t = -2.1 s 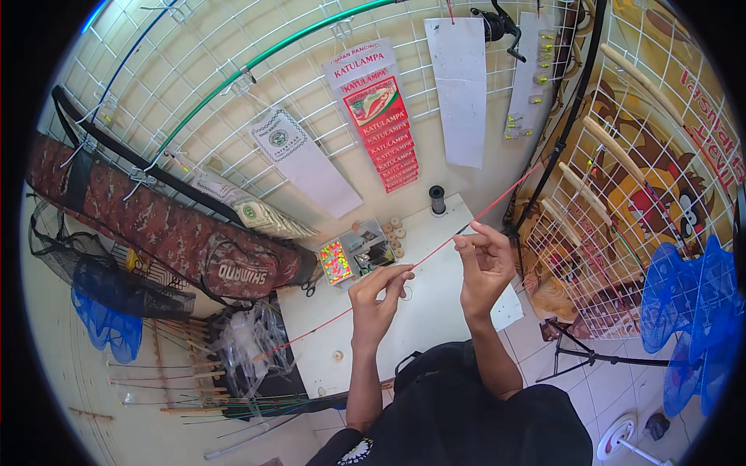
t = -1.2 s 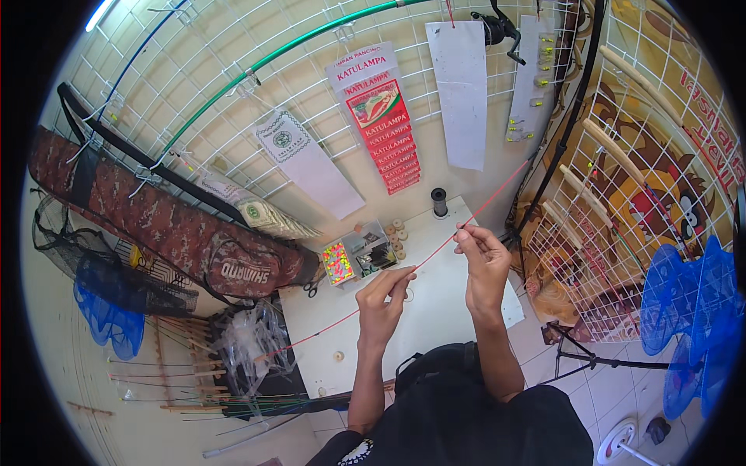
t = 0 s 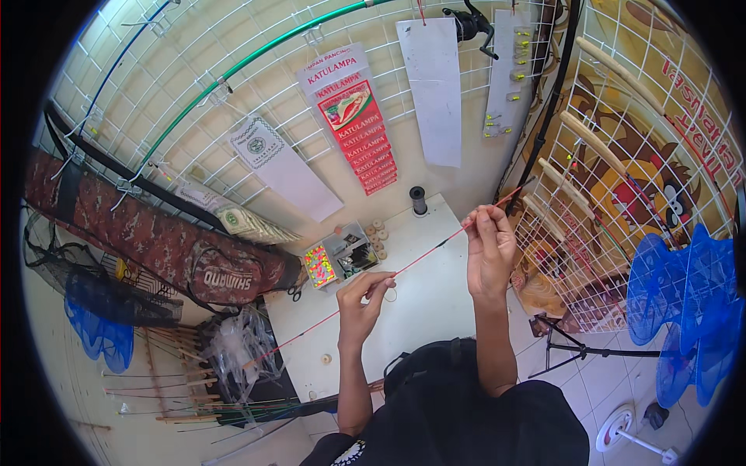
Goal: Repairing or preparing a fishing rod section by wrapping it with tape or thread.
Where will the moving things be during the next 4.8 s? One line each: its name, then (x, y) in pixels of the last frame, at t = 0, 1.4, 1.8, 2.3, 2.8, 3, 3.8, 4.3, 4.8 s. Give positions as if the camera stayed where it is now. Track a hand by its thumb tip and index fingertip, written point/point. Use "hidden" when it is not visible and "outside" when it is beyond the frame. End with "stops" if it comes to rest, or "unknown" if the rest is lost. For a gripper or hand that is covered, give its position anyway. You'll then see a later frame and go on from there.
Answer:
thin red fishing rod: (386, 282) (377, 273) stops
left hand: (390, 280)/(392, 275) (380, 274)/(383, 266) (380, 273)/(382, 266) (376, 273)/(377, 268) stops
right hand: (484, 216)/(482, 210) (423, 245)/(430, 229) (432, 232)/(430, 222) (487, 193)/(494, 187) (506, 178)/(512, 173) (510, 172)/(530, 180) (506, 193)/(505, 188) (498, 189)/(502, 181) (507, 185)/(508, 179)

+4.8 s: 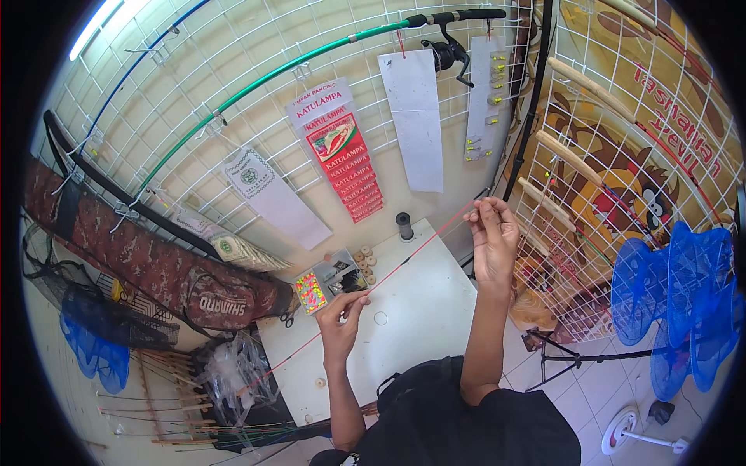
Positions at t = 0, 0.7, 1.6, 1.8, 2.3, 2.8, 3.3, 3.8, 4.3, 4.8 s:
right hand: (485, 206)/(485, 200) (487, 203)/(497, 199) (485, 204)/(494, 196) (483, 205)/(497, 195) (481, 200)/(510, 187) (482, 200)/(513, 186) (485, 198)/(515, 189) (488, 198)/(516, 189) (487, 194)/(502, 179) (486, 195)/(481, 182)

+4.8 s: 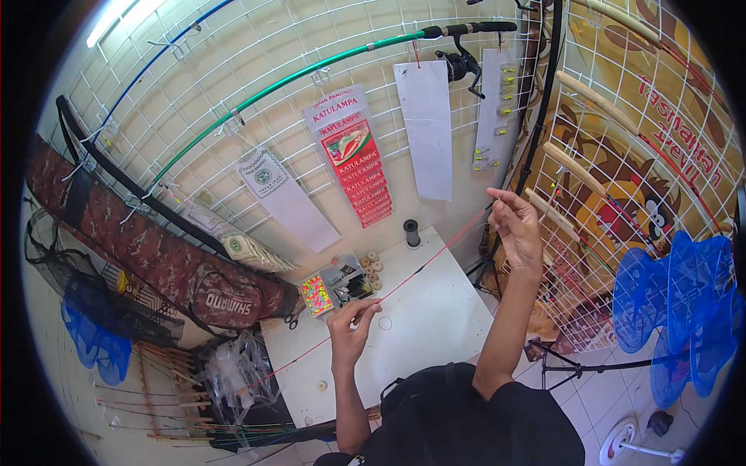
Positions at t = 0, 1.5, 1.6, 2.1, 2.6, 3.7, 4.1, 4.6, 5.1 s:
thin red fishing rod: (380, 299) (377, 295) (378, 297) (369, 342) (356, 346) (359, 355) (364, 347) stops
left hand: (375, 306)/(375, 302) (373, 297)/(374, 293) (377, 296)/(378, 292) (415, 314)/(417, 313) (377, 314)/(373, 304) (326, 300)/(324, 299) (387, 325)/(386, 322) (424, 342)/(425, 340) (458, 309)/(457, 307)
right hand: (493, 203)/(488, 190) (567, 230)/(564, 224) (555, 244)/(554, 237) (487, 264)/(489, 255) (484, 272)/(482, 272) (483, 289)/(486, 292) (478, 293)/(481, 290) (478, 299)/(479, 293) (470, 309)/(476, 300)

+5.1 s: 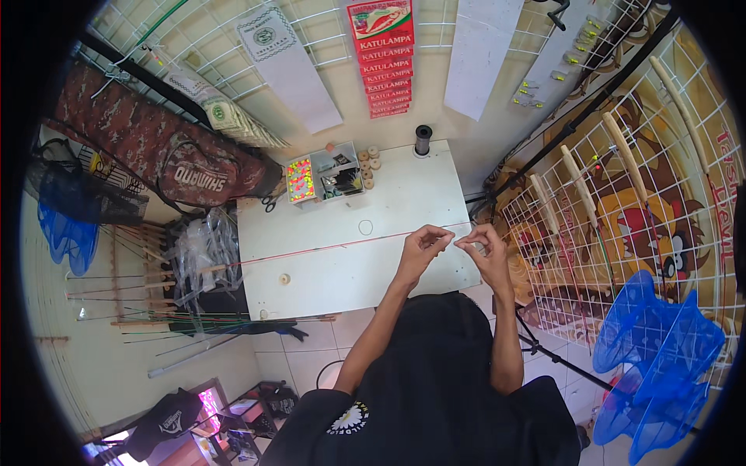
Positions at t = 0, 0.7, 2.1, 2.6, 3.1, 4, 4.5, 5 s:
small red bead: (451, 235) (457, 230) (459, 229) (460, 228) (465, 228) (464, 228) (446, 210) (458, 211)
left hand: (449, 240)/(448, 237) (456, 230)/(454, 226) (454, 231)/(452, 224) (457, 231)/(455, 221) (462, 233)/(462, 225) (461, 229)/(455, 225) (424, 204)/(421, 204) (397, 183)/(401, 182)
right hand: (462, 244)/(471, 237) (465, 235)/(467, 230) (466, 228)/(467, 228) (467, 227)/(468, 227) stops

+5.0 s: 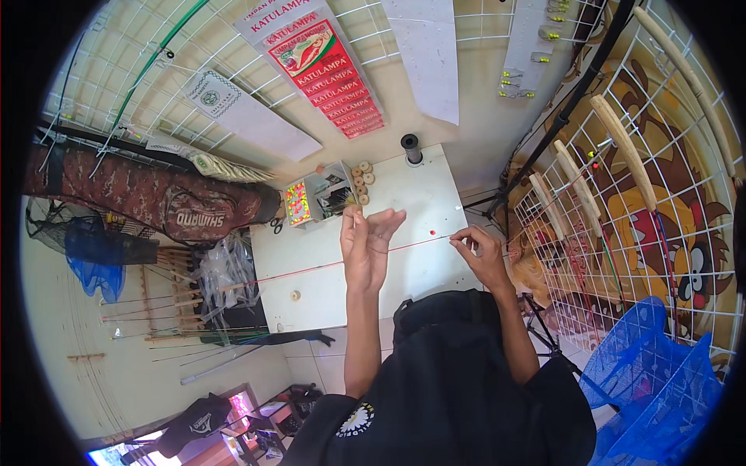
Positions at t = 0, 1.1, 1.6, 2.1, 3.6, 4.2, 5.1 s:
small red bead: (432, 232) hidden hidden hidden hidden hidden (468, 240)
left hand: (356, 214)/(362, 212) (444, 235)/(443, 242) (437, 226)/(439, 234) (449, 239)/(443, 232) (440, 235)/(431, 216) (412, 220)/(397, 205) (460, 244)/(460, 239)
right hand: (454, 243)/(456, 239) (451, 252)/(450, 247) (452, 259)/(453, 254) (452, 253)/(457, 247) (455, 246)/(460, 241) (461, 243)/(462, 240) (480, 237)/(477, 229)

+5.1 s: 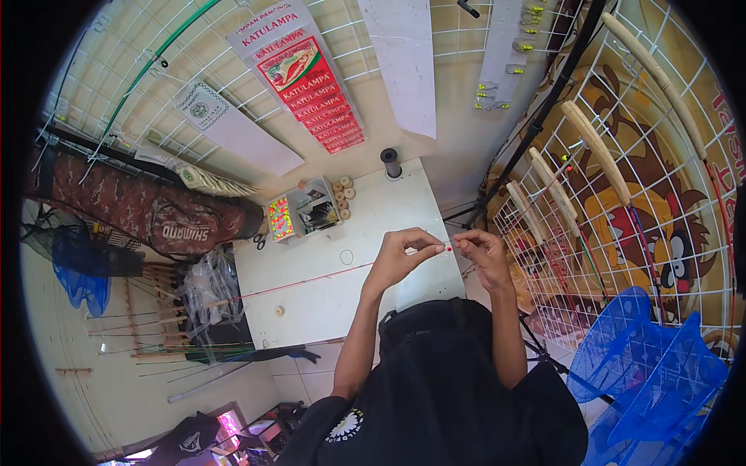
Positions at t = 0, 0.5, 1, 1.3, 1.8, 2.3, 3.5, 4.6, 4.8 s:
small red bead: (449, 248) (446, 241) (460, 243) (463, 243) (448, 245) (433, 244) stops
left hand: (441, 252)/(441, 248) (424, 233)/(424, 230) (431, 233)/(427, 232) (427, 231)/(423, 230) (415, 227)/(414, 226) (417, 233)/(410, 216) (427, 245)/(427, 241) (416, 235)/(416, 228) (418, 239)/(416, 227)
right hand: (461, 245)/(457, 237) (455, 242)/(452, 241) (458, 246)/(455, 243) (464, 243)/(461, 240) (452, 248)/(452, 243) (440, 246)/(438, 244) (439, 246)/(438, 240) (436, 255)/(432, 241) (433, 254)/(433, 241)

